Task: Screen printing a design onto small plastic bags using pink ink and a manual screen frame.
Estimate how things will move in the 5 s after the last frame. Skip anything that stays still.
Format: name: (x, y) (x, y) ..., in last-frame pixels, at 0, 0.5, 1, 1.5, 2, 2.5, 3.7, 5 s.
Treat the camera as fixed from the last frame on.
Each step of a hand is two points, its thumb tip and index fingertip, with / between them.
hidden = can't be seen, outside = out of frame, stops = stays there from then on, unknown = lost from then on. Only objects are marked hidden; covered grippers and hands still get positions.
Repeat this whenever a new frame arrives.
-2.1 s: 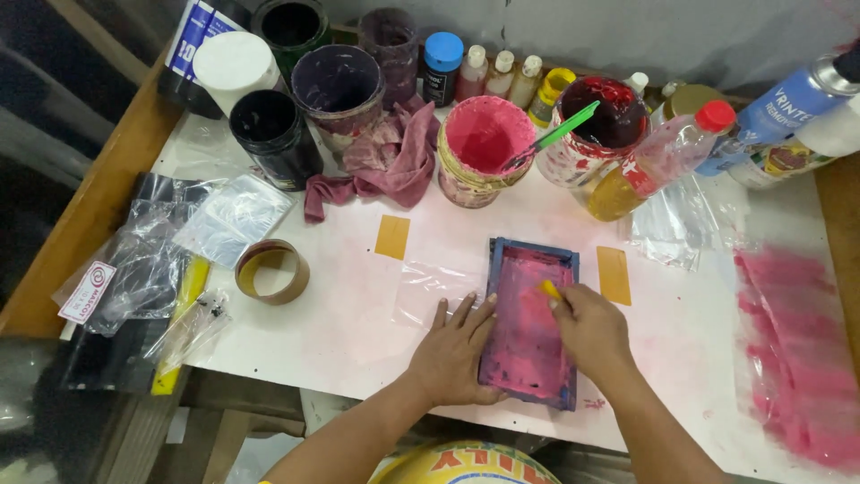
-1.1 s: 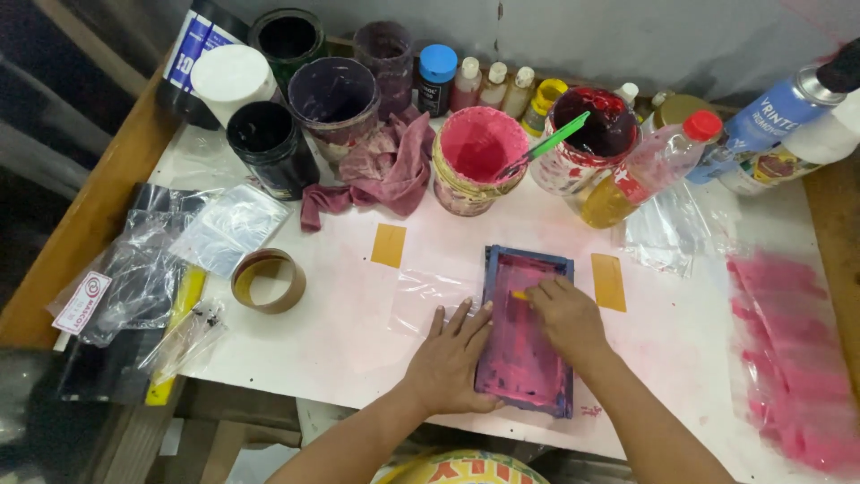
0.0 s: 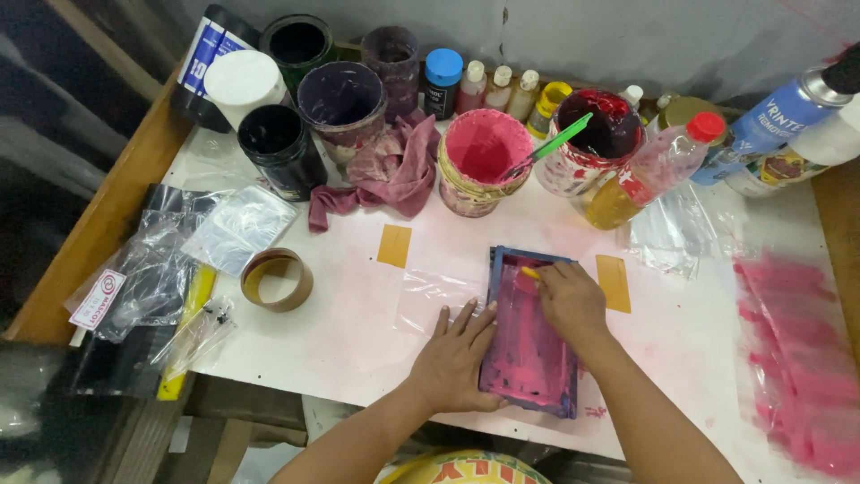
small yellow squeegee with pink ink: (531, 276) (534, 266) (524, 321) (528, 351) (536, 279) (536, 273) (546, 302) (513, 323)
right hand: (543, 280)/(539, 274) (545, 269)/(547, 267) (539, 325)/(532, 318) (537, 353)/(533, 348) (544, 286)/(546, 279) (548, 279)/(547, 271) (552, 305)/(551, 298) (528, 324)/(516, 317)

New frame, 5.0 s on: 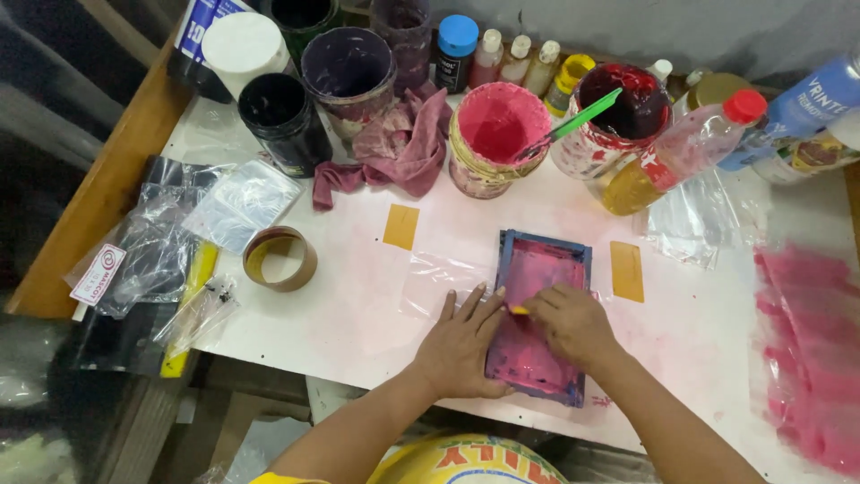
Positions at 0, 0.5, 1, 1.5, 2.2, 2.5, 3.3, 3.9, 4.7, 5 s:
small yellow squeegee with pink ink: (521, 312) (552, 335) (548, 269) (548, 254) (524, 361) (528, 357) (544, 263) (539, 260) (531, 361) (552, 282)
right hand: (537, 314)/(525, 306) (566, 336)/(553, 331) (558, 275)/(557, 264) (558, 256)/(558, 254) (534, 367)/(538, 371) (535, 362)/(533, 353) (552, 268)/(551, 260) (553, 264)/(545, 261) (539, 364)/(534, 360) (555, 290)/(553, 284)

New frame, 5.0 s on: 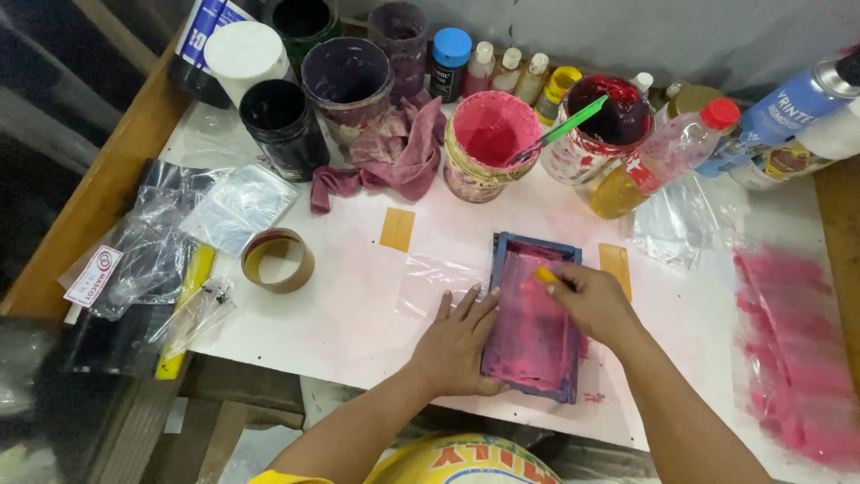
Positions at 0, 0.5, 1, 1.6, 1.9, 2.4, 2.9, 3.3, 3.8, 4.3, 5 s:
small yellow squeegee with pink ink: (544, 281) (535, 266) (538, 265) (532, 270) (525, 329) (535, 332) (533, 269) (534, 265) (530, 262) (519, 363) (529, 338)
right hand: (548, 288)/(545, 283) (542, 271)/(543, 264) (547, 270)/(546, 263) (544, 273)/(537, 266) (534, 331)/(532, 330) (540, 331)/(534, 337) (543, 273)/(542, 266) (547, 271)/(544, 264) (544, 262)/(539, 260) (531, 369)/(527, 360) (533, 339)/(535, 346)

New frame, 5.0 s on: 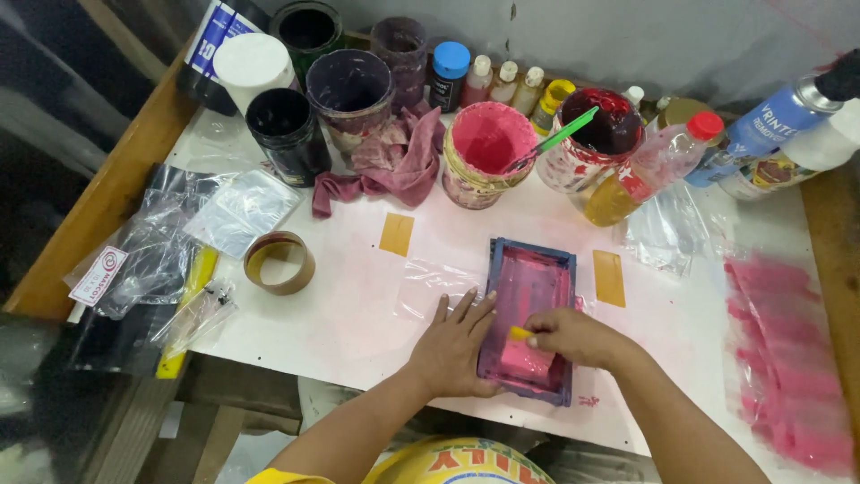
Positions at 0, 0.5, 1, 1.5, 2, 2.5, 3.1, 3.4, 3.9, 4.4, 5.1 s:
small yellow squeegee with pink ink: (524, 340) (529, 274) (532, 266) (520, 307) (523, 360) (539, 280) (531, 272) (527, 260) (507, 350) (508, 372) (516, 360)
right hand: (528, 341)/(530, 348) (541, 280)/(540, 276) (543, 270)/(542, 266) (537, 307)/(529, 304) (533, 363)/(529, 362) (545, 285)/(545, 274) (542, 277)/(540, 270) (540, 262)/(536, 260) (518, 359)/(515, 348) (516, 377)/(522, 374) (519, 361)/(520, 365)

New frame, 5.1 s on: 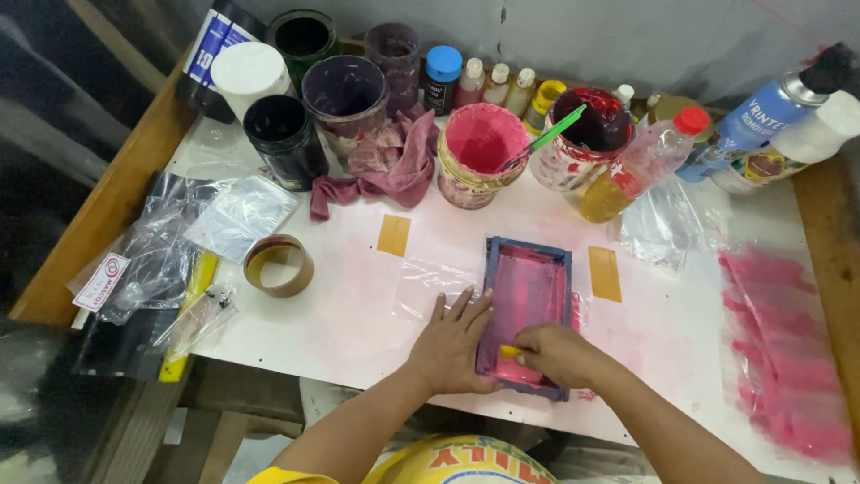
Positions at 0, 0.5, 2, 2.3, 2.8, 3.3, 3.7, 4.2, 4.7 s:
small yellow squeegee with pink ink: (515, 356) (534, 286) (520, 286) (511, 361) (513, 364) (533, 297) (528, 272) (528, 267) (528, 259)
right hand: (517, 357)/(518, 362) (545, 287)/(536, 276) (531, 288)/(528, 285) (511, 374)/(521, 359) (517, 365)/(517, 364) (538, 294)/(535, 292) (538, 276)/(539, 273) (541, 268)/(541, 270) (539, 263)/(537, 259)

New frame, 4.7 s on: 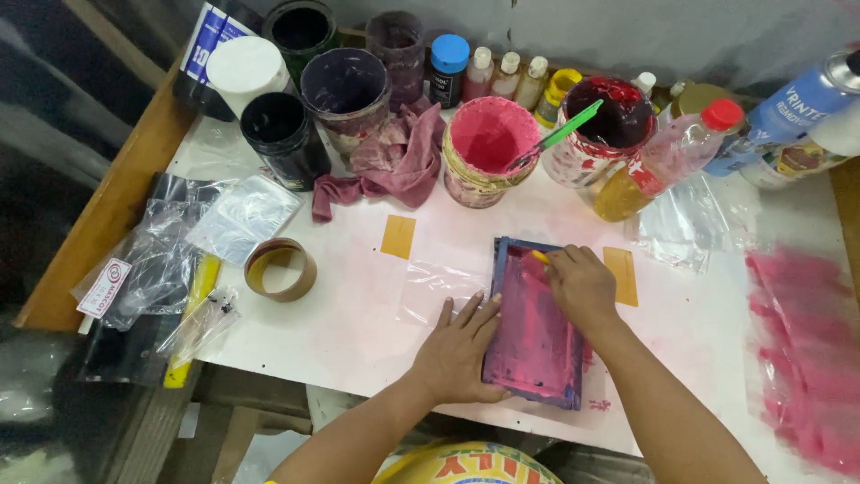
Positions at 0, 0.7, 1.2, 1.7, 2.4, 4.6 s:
small yellow squeegee with pink ink: (540, 261) (530, 273) (516, 380) (521, 386) (523, 395) (536, 393)
left hand: (511, 396)/(502, 312) (510, 395)/(503, 312) (511, 399)/(502, 314) (510, 400)/(501, 316) (499, 368)/(498, 311) (473, 314)/(457, 278)
right hand: (552, 265)/(549, 261) (544, 278)/(541, 273) (506, 392)/(528, 388) (520, 399)/(523, 381) (529, 409)/(526, 385) unknown

